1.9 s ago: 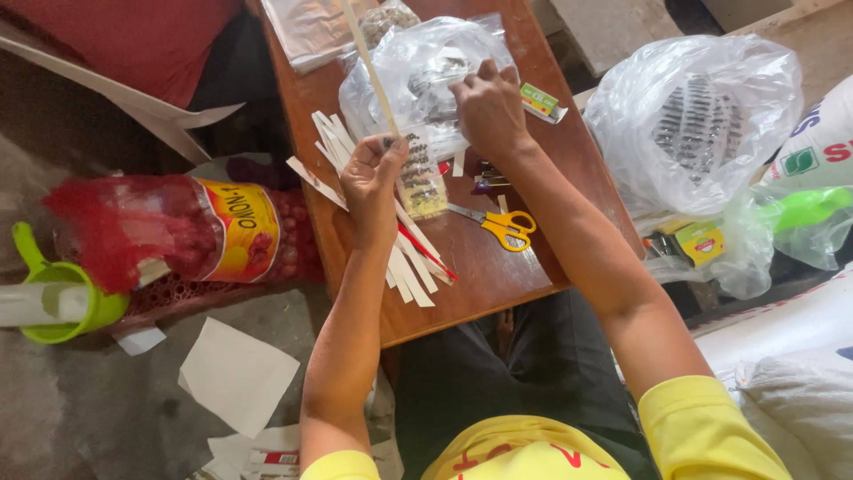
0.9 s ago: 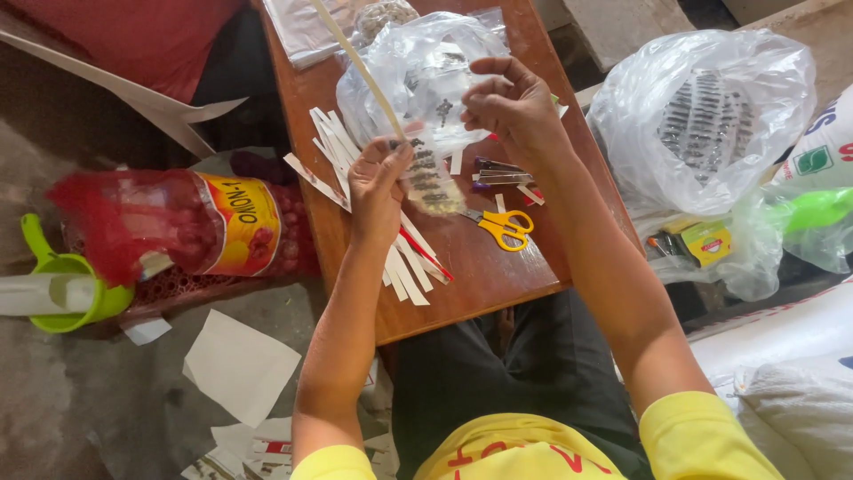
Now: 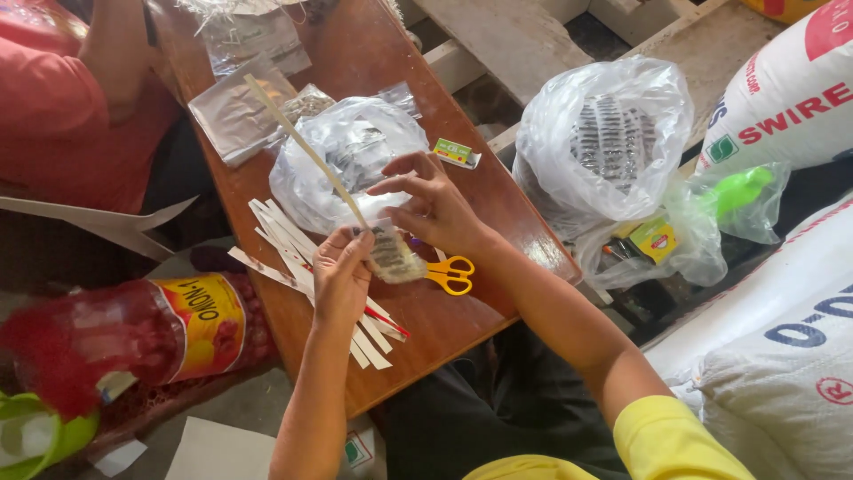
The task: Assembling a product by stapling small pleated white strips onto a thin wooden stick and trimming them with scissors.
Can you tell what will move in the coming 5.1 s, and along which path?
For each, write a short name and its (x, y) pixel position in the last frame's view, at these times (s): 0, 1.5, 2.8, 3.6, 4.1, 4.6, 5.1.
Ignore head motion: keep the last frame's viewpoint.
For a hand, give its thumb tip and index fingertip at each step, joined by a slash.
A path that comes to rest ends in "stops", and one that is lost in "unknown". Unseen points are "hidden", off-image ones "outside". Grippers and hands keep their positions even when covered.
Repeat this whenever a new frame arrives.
thin cream strip with a row of clear sachets: (382, 240) (397, 249) (401, 263) (399, 259) stops
small clear sachet of dark bits: (384, 208) (404, 215) (398, 233) (394, 230) stops
left hand: (367, 234)/(366, 234) (392, 236)/(391, 238) (396, 240)/(395, 240) (390, 238)/(392, 238) (389, 238)/(391, 237) stops
right hand: (387, 213)/(372, 198) (402, 198)/(402, 196) (384, 224)/(396, 225) (391, 217)/(399, 216) (386, 221)/(395, 221) (388, 208)/(390, 214) (421, 221)/(417, 201)

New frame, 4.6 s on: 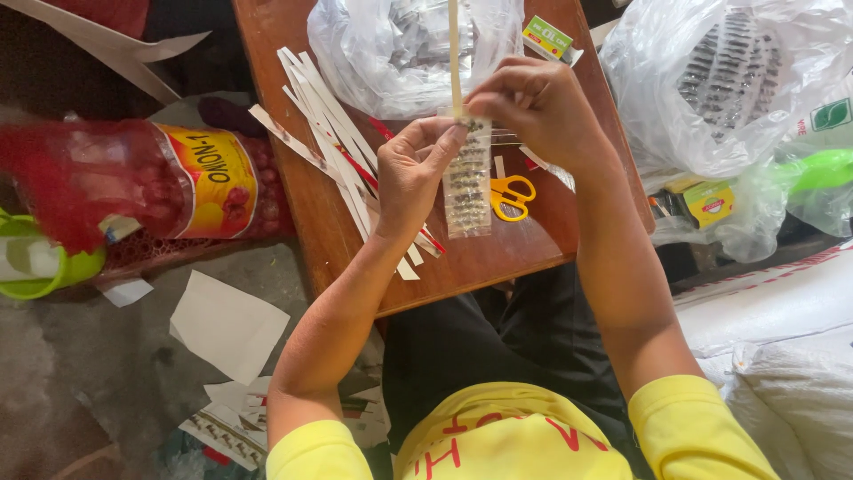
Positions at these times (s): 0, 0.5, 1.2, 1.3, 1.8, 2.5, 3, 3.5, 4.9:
small purple and metal stapler: (505, 136) (501, 132) (496, 126) (495, 126) (528, 65) (516, 101) (492, 125) (492, 123) (502, 96)
right hand: (473, 93)/(471, 102) (496, 121)/(496, 93) (474, 159)/(468, 112) (475, 159)/(470, 114) (515, 99)/(513, 50) (492, 137)/(487, 84) (472, 150)/(471, 123) (471, 148)/(466, 120) (481, 125)/(484, 79)

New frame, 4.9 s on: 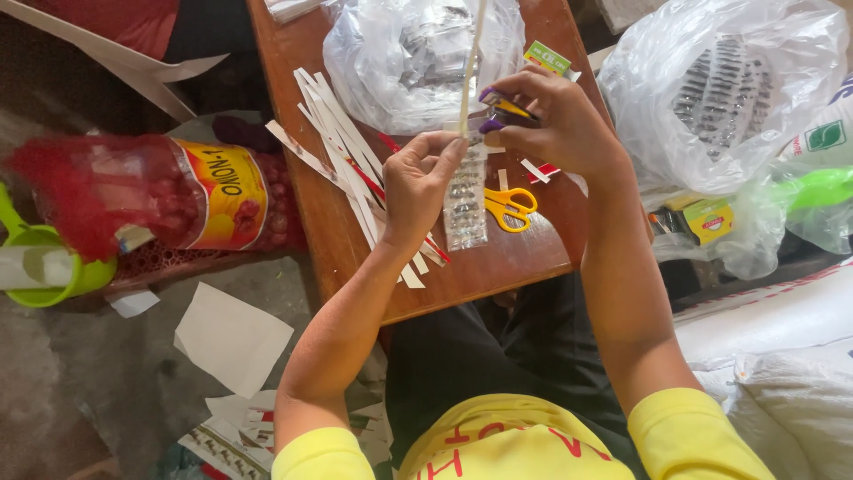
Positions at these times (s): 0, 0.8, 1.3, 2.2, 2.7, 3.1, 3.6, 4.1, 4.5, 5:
thin cream strip with a row of clear sachets: (465, 179) (433, 152) (426, 148) (448, 157) (436, 148) (439, 153) (457, 152) (463, 153) stops
small purple and metal stapler: (507, 112) (516, 135) stops
small clear sachet of dark bits: hidden hidden hidden hidden (448, 46) (465, 57) (468, 101) (487, 119) (521, 113) (513, 108)
left hand: (465, 145)/(466, 144) (416, 123)/(414, 135) (406, 122)/(404, 132) (435, 126)/(432, 136) (421, 122)/(419, 130) (425, 126)/(423, 135) (440, 132)/(438, 135) (441, 128)/(438, 131) (442, 128)/(441, 130) (449, 132)/(447, 135)
right hand: (486, 140)/(489, 98) (448, 63)/(446, 25) (458, 43)/(455, 33) (502, 73)/(510, 69) (468, 52)/(466, 41) (475, 54)/(476, 46) (476, 107)/(468, 94) (481, 111)/(476, 107) (508, 78)/(510, 90) (513, 76)/(502, 81)

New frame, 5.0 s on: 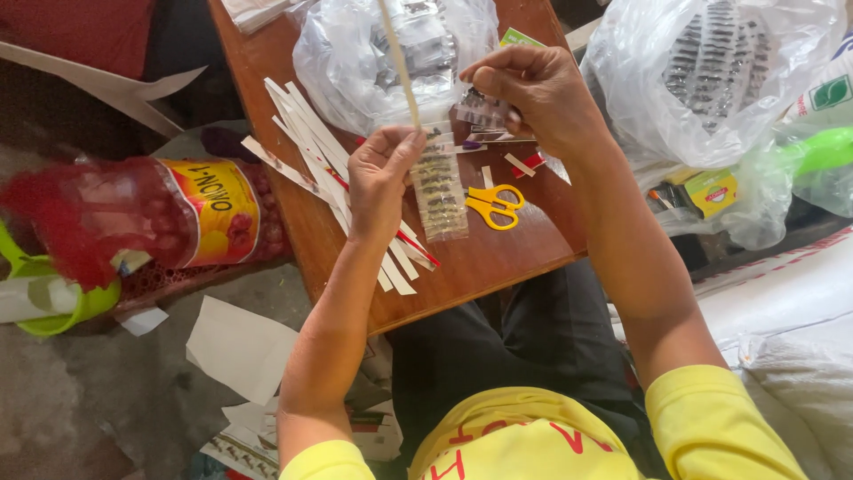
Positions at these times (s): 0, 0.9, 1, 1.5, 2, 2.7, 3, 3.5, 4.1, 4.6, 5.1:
thin cream strip with a row of clear sachets: (435, 165) (456, 181) (458, 181) (458, 187) (453, 181) (449, 177) (445, 176) (446, 176) (449, 178) (455, 175) (447, 179)
small purple and metal stapler: (498, 135) (498, 135) (498, 135) (498, 135) (498, 135) (498, 135) (485, 133) (493, 79) (483, 91) (491, 93) (474, 121)
small clear sachet of dark bits: (482, 108) (461, 141) (464, 143) (461, 147) (456, 142) (452, 138) hidden hidden hidden hidden hidden
left hand: (419, 139)/(418, 141) (458, 161)/(455, 148) (454, 161)/(456, 150) (458, 159)/(457, 145) (446, 151)/(449, 143) (442, 150)/(443, 141) (434, 147)/(436, 139) (435, 149)/(437, 140) (441, 151)/(442, 142) (445, 149)/(447, 143) (438, 148)/(440, 139)
right hand: (478, 75)/(469, 81) (454, 126)/(461, 127) (455, 127)/(466, 131) (454, 135)/(467, 137) (463, 124)/(463, 123) (473, 107)/(478, 114) (480, 161)/(489, 116) (480, 124)/(484, 68) (467, 125)/(475, 79) (469, 134)/(474, 84) (459, 153)/(450, 103)

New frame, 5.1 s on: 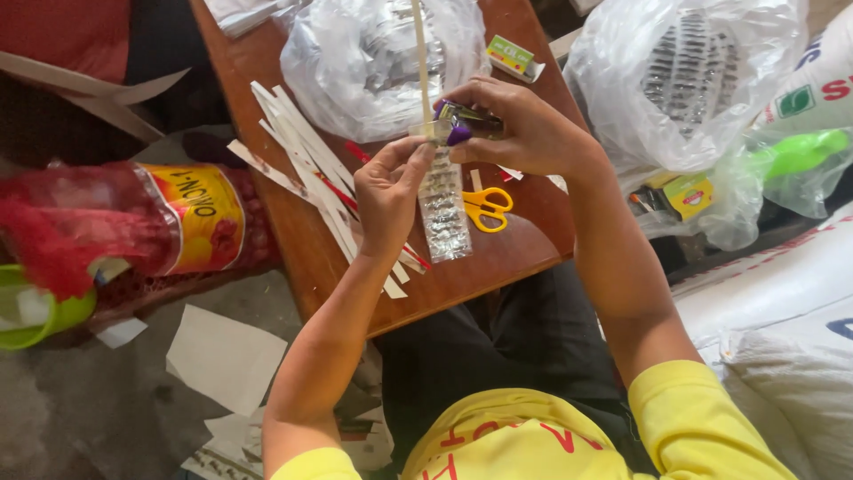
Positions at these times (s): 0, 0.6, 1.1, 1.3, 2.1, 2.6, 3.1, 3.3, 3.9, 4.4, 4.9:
thin cream strip with a row of clear sachets: (439, 181) (439, 182) (439, 185) (439, 187) (436, 185) (417, 172) (402, 167) (404, 169) (428, 174) (467, 191) (460, 185)
small purple and metal stapler: (467, 123) (458, 133) (453, 139) (452, 141) (442, 138) (464, 135) (464, 148) (464, 148) hidden hidden hidden
small clear sachet of dark bits: hidden hidden hidden hidden hidden hidden hidden hidden (455, 102) (456, 138) (464, 143)
left hand: (430, 151)/(431, 141) (432, 154)/(434, 144) (432, 159)/(431, 143) (431, 158)/(431, 143) (427, 157)/(428, 140) (397, 141)/(399, 150) (378, 139)/(380, 146) (379, 140)/(381, 148) (411, 158)/(411, 159) (467, 183)/(463, 183) (449, 165)/(449, 161)
right hand: (451, 155)/(441, 106) (440, 167)/(430, 119) (435, 169)/(427, 131) (432, 171)/(425, 134) (429, 162)/(423, 133) (453, 157)/(463, 125) (416, 58)/(396, 12) (423, 48)/(408, 36) (447, 77)/(450, 77) (460, 133)/(462, 126) (470, 111)/(459, 104)

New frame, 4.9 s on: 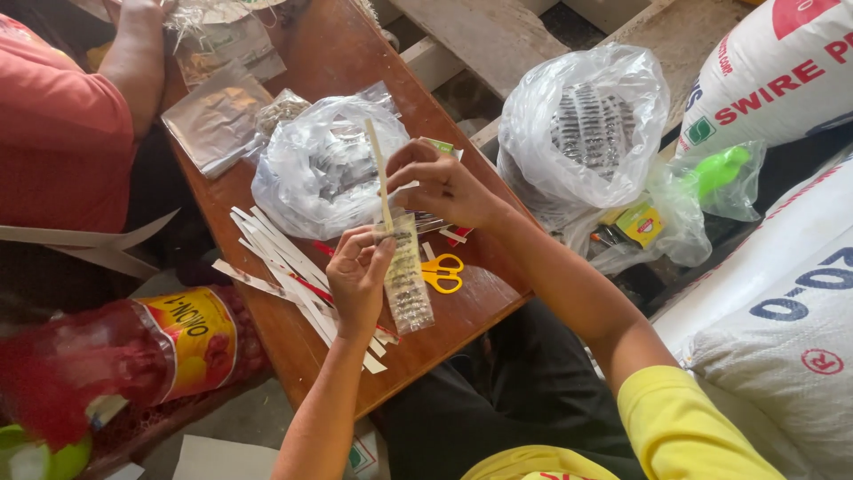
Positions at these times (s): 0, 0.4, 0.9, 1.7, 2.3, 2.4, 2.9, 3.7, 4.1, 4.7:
small clear sachet of dark bits: (397, 223) (404, 232) (403, 232) (412, 232) (414, 235) (414, 236) (407, 232) stops
right hand: (393, 199)/(383, 196) (396, 217)/(390, 213) (395, 211)/(394, 215) (403, 218)/(408, 218) (407, 219)/(410, 224) (407, 220)/(410, 223) (410, 224)/(411, 219) (405, 225)/(406, 225) stops

